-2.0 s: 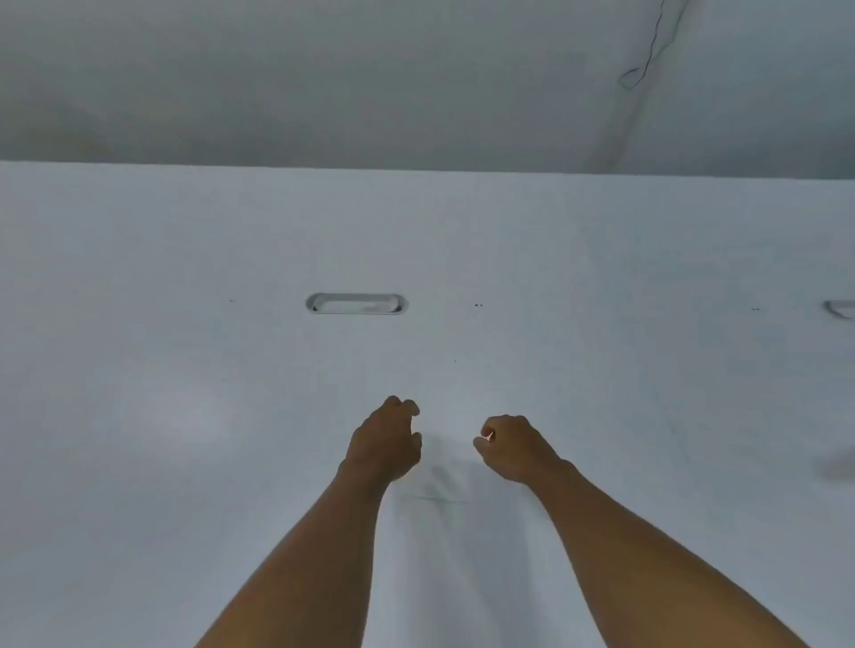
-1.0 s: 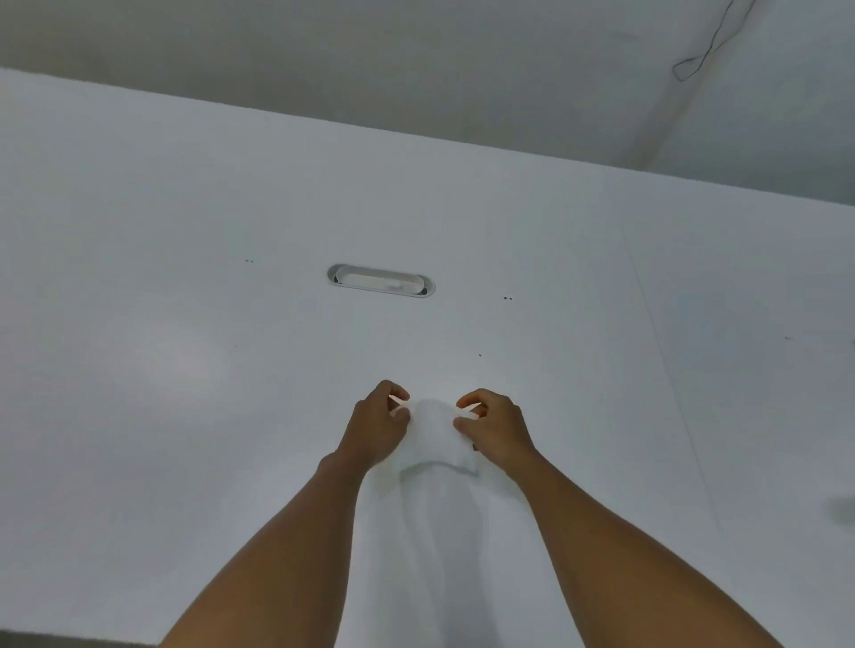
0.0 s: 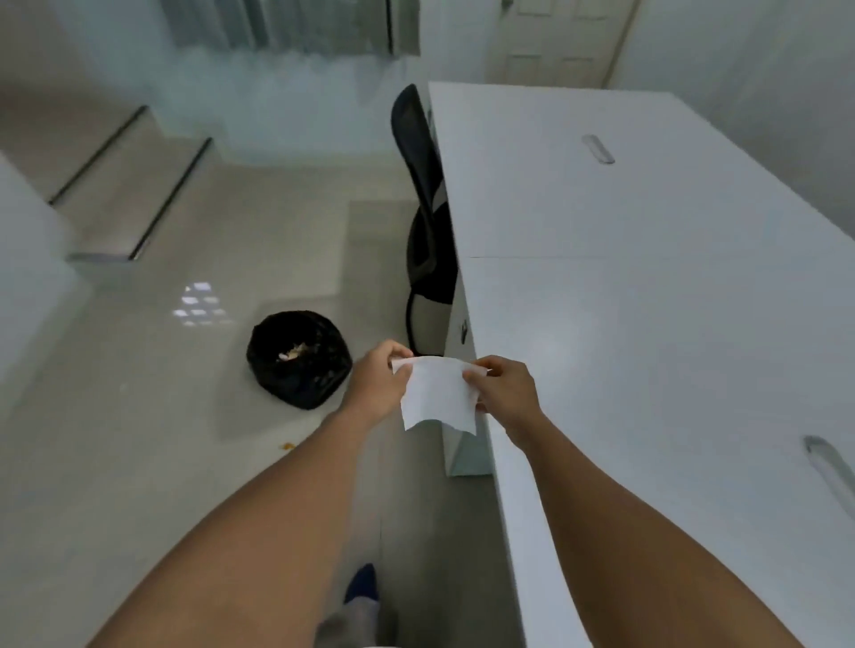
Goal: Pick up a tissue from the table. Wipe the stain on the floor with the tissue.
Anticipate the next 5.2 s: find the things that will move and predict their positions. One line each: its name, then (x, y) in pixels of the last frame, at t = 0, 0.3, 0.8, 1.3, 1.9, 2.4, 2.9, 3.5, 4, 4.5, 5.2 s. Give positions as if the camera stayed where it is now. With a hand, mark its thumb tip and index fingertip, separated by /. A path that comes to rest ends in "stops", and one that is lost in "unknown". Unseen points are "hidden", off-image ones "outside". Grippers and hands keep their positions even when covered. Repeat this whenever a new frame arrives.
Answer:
white paper tissue: (438, 393) (326, 427) (267, 415) (305, 445) (328, 449) (327, 451) (321, 452) (314, 450) (306, 451) (293, 443) (260, 461)
left hand: (405, 362)/(411, 357) (278, 402)/(286, 407) (230, 393)/(238, 397) (290, 438)/(291, 438) (314, 437)/(312, 435) (318, 452)/(320, 441) (303, 461)/(304, 444) (262, 504)/(240, 477) (262, 503)/(241, 475) (263, 504)/(240, 474) (256, 511)/(233, 479)
right hand: (471, 374)/(466, 376) (355, 393)/(352, 395) (289, 383)/(283, 386) (320, 434)/(317, 435) (343, 437)/(343, 439) (330, 456)/(336, 444) (320, 465)/(327, 446) (302, 464)/(317, 442) (297, 460)/(312, 440) (278, 460)/(292, 437) (257, 487)/(256, 460)

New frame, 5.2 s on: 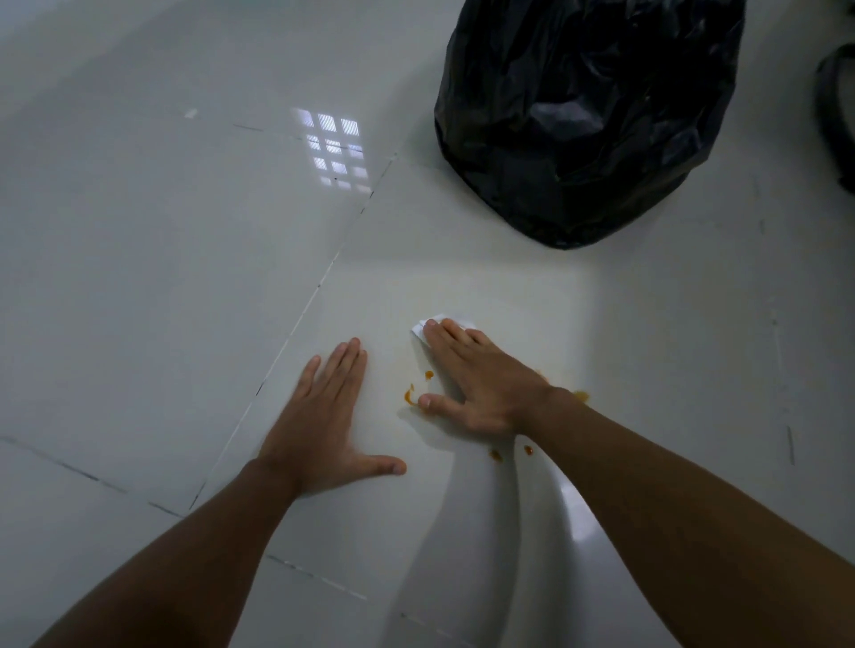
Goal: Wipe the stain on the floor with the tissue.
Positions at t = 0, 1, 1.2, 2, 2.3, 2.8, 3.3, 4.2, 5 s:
white paper tissue: (436, 329) (482, 434) (519, 439) (653, 473) (563, 461) (519, 461) (596, 446) (587, 428) (459, 387)
left hand: (405, 465)/(361, 351) (420, 462)/(362, 353) (422, 458)/(364, 355) (429, 452)/(365, 357) stops
right hand: (420, 396)/(427, 322) (478, 532)/(465, 443) (503, 547)/(501, 449) (565, 515)/(629, 459) (496, 517)/(532, 443) (500, 545)/(513, 462) (574, 526)/(605, 450) (573, 515)/(587, 442) (458, 449)/(463, 387)

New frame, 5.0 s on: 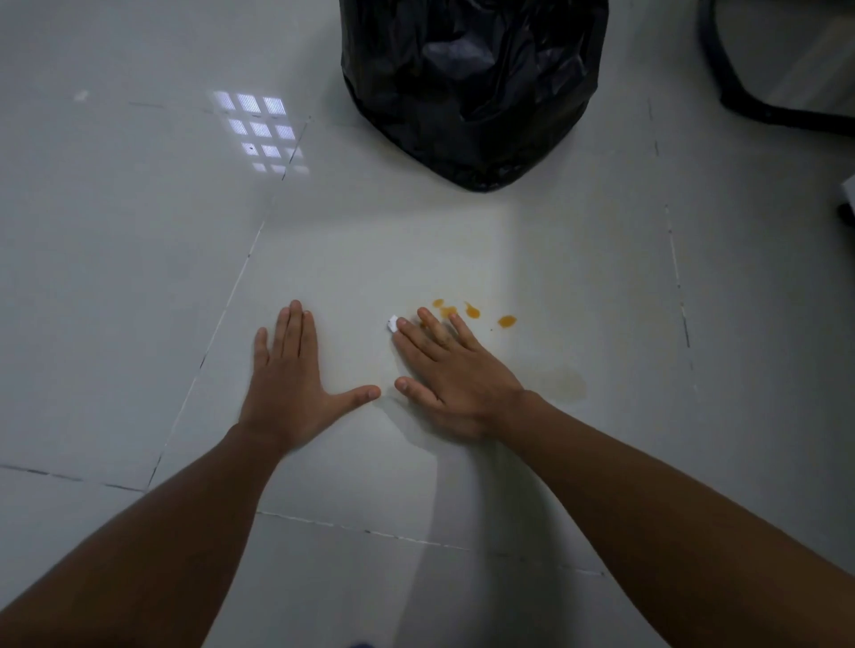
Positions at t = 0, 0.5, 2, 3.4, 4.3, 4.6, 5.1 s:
white paper tissue: (394, 325) (477, 294) (457, 297) hidden hidden hidden (507, 380)
left hand: (375, 387)/(303, 316) (374, 386)/(304, 317) (361, 412)/(311, 318) (359, 404)/(312, 318) (361, 433)/(322, 332) (365, 429)/(322, 333) (374, 423)/(325, 332)
right hand: (400, 379)/(399, 326) (454, 340)/(479, 296) (468, 294)/(463, 268) (469, 332)/(456, 329) (576, 385)/(578, 385) (486, 441)/(475, 425) (519, 395)/(510, 393)

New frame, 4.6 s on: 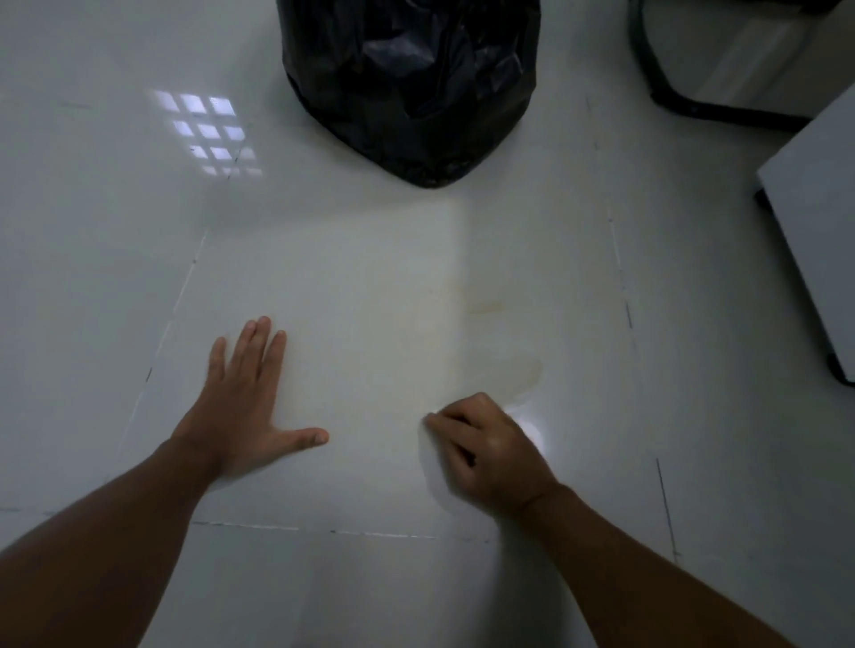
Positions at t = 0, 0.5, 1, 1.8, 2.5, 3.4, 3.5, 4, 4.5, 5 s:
white paper tissue: hidden (465, 371) (444, 308) (372, 351) (436, 332) (490, 340) (496, 341) (526, 346) (440, 374) (447, 368)
left hand: (326, 431)/(277, 337) (335, 424)/(280, 336) (335, 420)/(283, 335) (335, 418)/(281, 336) (336, 417)/(280, 334) (337, 416)/(280, 333) (338, 417)/(282, 334) (335, 417)/(279, 335) (337, 415)/(279, 334) (332, 405)/(285, 337)
right hand: (447, 432)/(436, 417) (477, 385)/(468, 384) (454, 313)/(452, 322) (391, 367)/(399, 379) (446, 342)/(448, 356) (452, 422)/(458, 440) (535, 392)/(532, 406) (536, 354)/(531, 356) (451, 383)/(445, 382) (457, 374)/(451, 374)

